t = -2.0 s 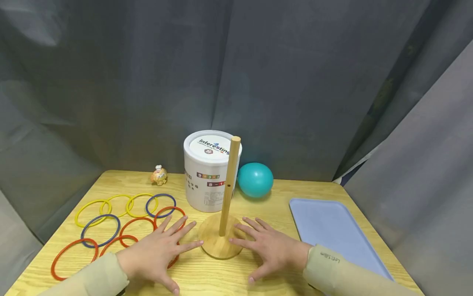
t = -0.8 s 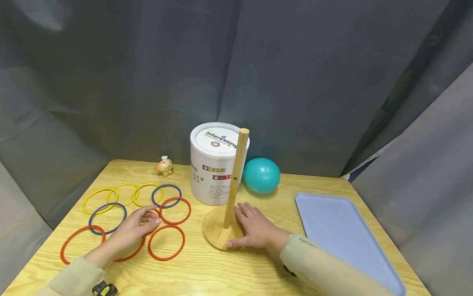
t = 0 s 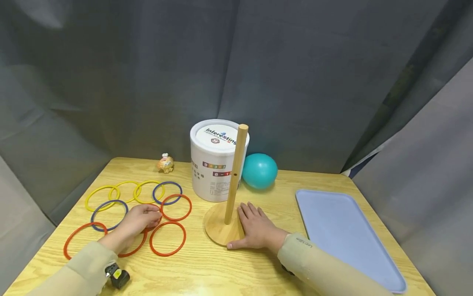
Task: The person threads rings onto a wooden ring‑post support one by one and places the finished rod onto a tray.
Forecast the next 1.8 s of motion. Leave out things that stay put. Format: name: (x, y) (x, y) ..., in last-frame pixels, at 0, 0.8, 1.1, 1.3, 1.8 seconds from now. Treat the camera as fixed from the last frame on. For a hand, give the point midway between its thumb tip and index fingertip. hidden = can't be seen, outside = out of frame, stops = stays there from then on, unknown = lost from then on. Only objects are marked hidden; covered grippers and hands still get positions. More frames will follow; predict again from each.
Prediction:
red plastic ring: (168, 238) (168, 238) (168, 249) (168, 249) (178, 249)
left hand: (170, 211) (176, 227) (174, 230) (174, 230) (184, 231)

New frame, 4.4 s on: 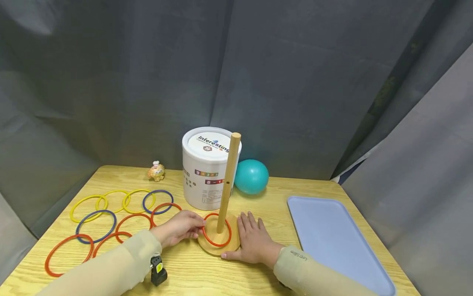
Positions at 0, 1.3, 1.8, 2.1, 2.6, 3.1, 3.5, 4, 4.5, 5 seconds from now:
red plastic ring: (113, 250) (113, 250) (113, 250) (113, 250) (113, 250) (113, 250) (119, 253) (131, 244) (157, 196) (191, 139)
left hand: (214, 222) (137, 204) (115, 225) (115, 230) (121, 232) (122, 232) (122, 235) (127, 234) (150, 196) (181, 141)

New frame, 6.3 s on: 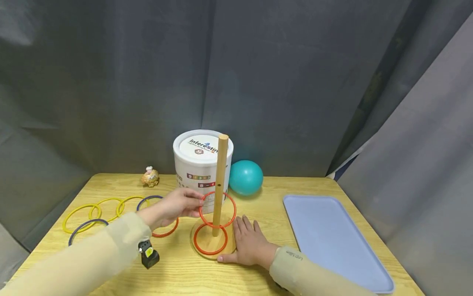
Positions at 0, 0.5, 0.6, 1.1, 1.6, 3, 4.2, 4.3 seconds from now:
red plastic ring: (218, 210) (211, 233) stops
left hand: (213, 200) (208, 223) (208, 224) (203, 224) (194, 200) (49, 244) (63, 251) (62, 249)

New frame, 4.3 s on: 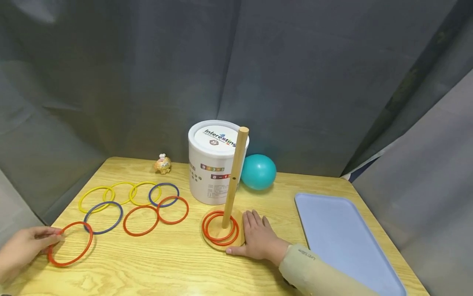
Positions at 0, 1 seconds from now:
red plastic ring: (70, 244) (177, 140)
left hand: (76, 229) (169, 141)

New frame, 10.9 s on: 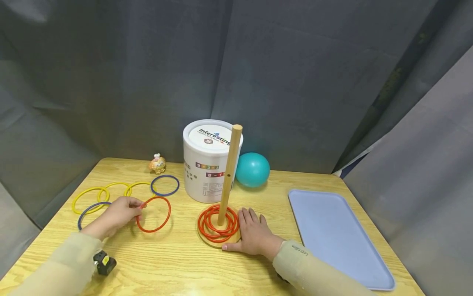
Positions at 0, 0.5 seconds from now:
red plastic ring: (154, 215) (174, 167)
left hand: (153, 206) (167, 169)

